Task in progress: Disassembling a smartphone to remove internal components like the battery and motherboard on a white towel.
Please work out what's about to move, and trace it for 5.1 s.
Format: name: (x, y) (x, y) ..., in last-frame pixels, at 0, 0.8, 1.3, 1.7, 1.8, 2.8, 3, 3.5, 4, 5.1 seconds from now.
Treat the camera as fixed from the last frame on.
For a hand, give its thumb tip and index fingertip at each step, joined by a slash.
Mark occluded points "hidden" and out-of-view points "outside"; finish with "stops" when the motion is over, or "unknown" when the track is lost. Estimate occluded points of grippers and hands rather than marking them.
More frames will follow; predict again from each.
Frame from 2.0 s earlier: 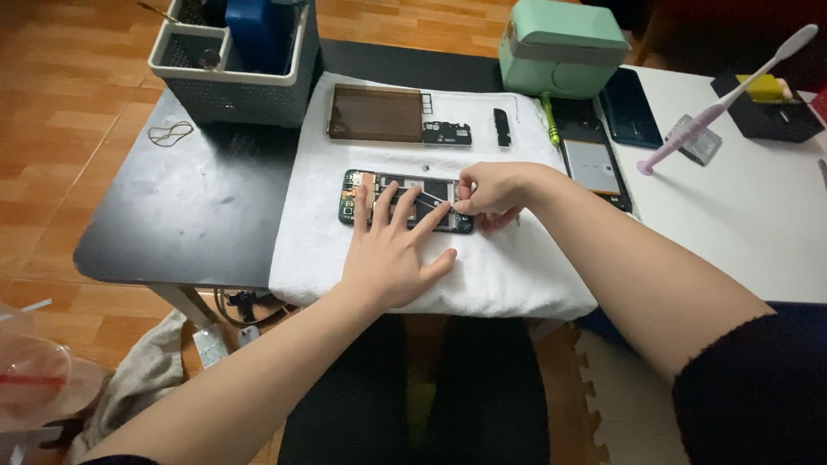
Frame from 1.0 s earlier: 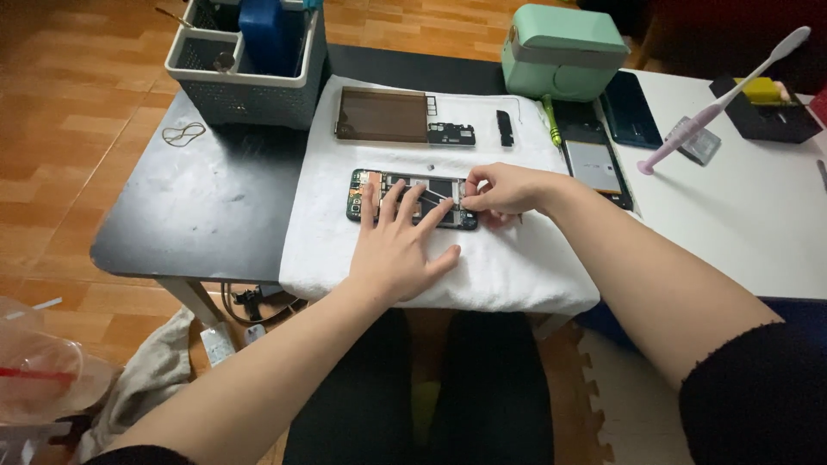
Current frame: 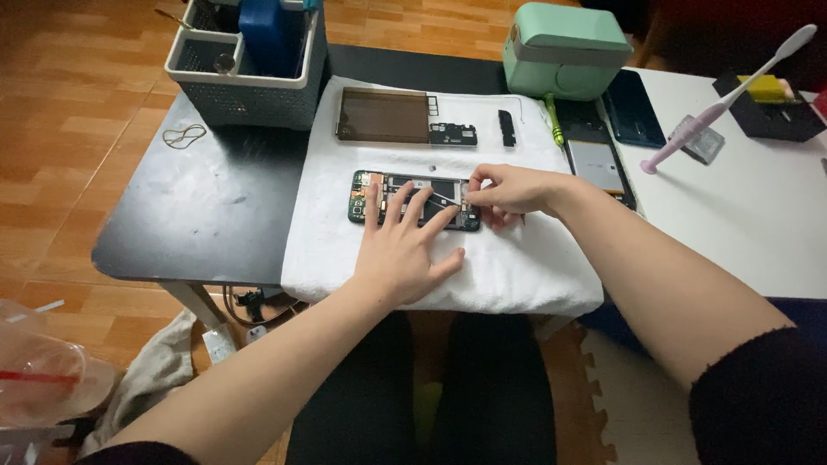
black ribbon flex cable: (435, 199) (433, 200) (445, 204) (455, 202) (454, 201) (450, 182) (450, 183) (447, 206) (455, 208) (426, 193)
left hand: (465, 253)/(455, 212) (464, 252)/(451, 208) (436, 228)/(443, 190) (453, 207)/(455, 199) (453, 204)/(455, 199) (447, 184)/(448, 187) (448, 183)/(446, 188) (451, 207)/(454, 207) (444, 213)/(449, 207) (366, 195)/(369, 172)
right hand: (465, 203)/(473, 203) (464, 211)/(473, 205) (480, 192)/(477, 197) (468, 208)/(468, 200) (465, 207)/(464, 196) (456, 178)/(455, 176) (456, 179)/(455, 177) (482, 204)/(473, 194) (487, 234)/(468, 209) (479, 223)/(466, 212)

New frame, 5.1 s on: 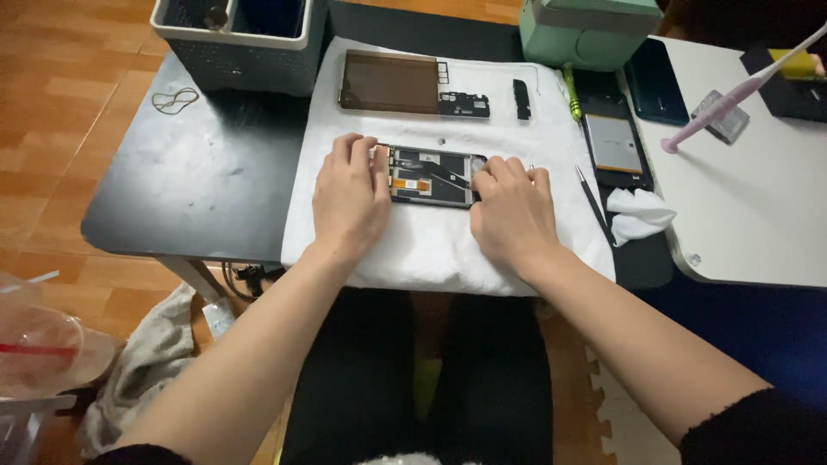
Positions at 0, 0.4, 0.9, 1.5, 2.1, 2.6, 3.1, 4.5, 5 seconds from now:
left hand: (372, 170)/(375, 145) (382, 156)/(370, 138) (389, 153)/(370, 139) (392, 153)/(371, 139) (393, 154)/(370, 140) (393, 156)/(373, 140) stops

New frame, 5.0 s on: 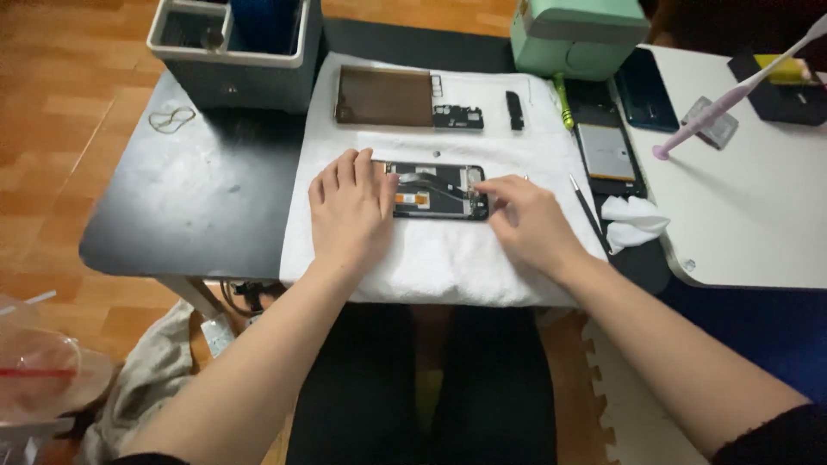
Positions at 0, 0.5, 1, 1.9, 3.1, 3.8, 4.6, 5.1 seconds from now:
left hand: (393, 175)/(372, 158) (467, 217)/(455, 188) (446, 217)/(436, 188) (347, 167)/(352, 142) (362, 176)/(358, 162) stops
right hand: (500, 215)/(472, 190) (491, 212)/(474, 204) (490, 223)/(472, 204) (440, 159)/(437, 151) (388, 174)/(396, 165) (389, 170)/(389, 166) stops

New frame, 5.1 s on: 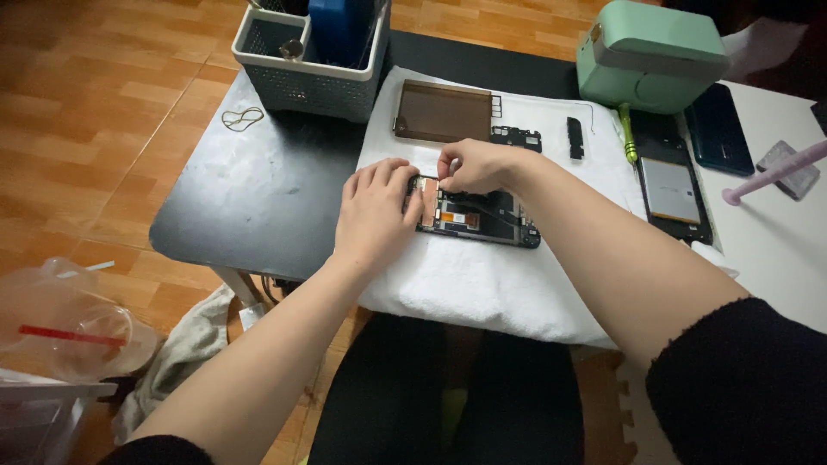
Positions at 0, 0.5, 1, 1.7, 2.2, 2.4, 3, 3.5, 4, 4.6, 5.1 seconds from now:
white phone battery with yellow edges: (669, 190) (669, 190) (669, 190) (669, 190) (675, 192) (675, 186) (734, 164) (588, 207) (547, 230) (539, 233) (540, 226)
black ribbon flex cable: (481, 207) (485, 210) (498, 214) stops
left hand: (418, 191)/(415, 176) (424, 204)/(437, 182) (439, 210)/(444, 187) (438, 210)/(445, 190) (439, 208)/(446, 190) (438, 207)/(447, 190) (441, 209)/(448, 190) (529, 200)/(525, 171) (473, 198)/(487, 200) (402, 184)/(423, 175) (414, 203)/(428, 196)
right hand: (440, 185)/(440, 182) (443, 181)/(442, 180) (583, 139)/(593, 130) (603, 150)/(610, 139) (657, 223)/(657, 155) (660, 220)/(658, 146) (745, 145)/(751, 146) (581, 205)/(588, 184) (557, 226)/(558, 180) (554, 227)/(564, 191) (556, 216)/(558, 203)

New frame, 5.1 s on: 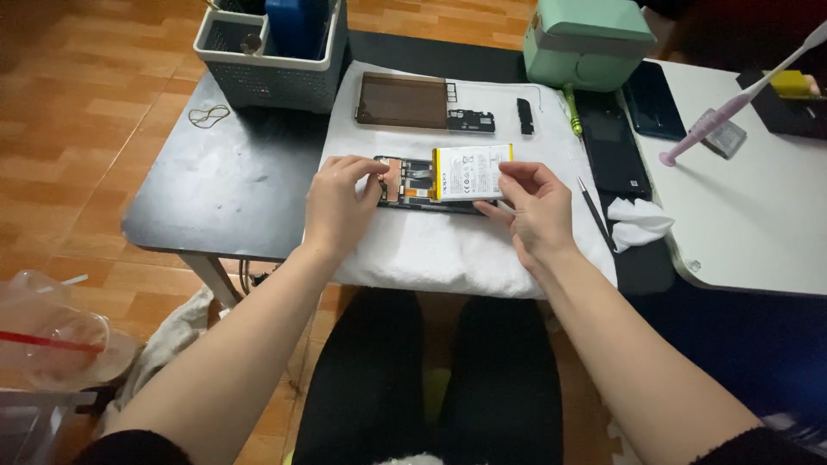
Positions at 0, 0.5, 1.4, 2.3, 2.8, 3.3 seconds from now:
white phone battery with yellow edges: (473, 173) (460, 176) (471, 171) (462, 185) (452, 179) (440, 181)
left hand: (372, 179)/(385, 171) (383, 168)/(390, 157) (436, 153)/(439, 149) (429, 167)/(429, 160) (382, 193)/(394, 171) (391, 196)/(399, 175)
right hand: (501, 179)/(502, 167) (480, 193)/(501, 148) (491, 175)/(508, 168) (485, 195)/(501, 183) (476, 191)/(492, 160) (464, 191)/(477, 166)

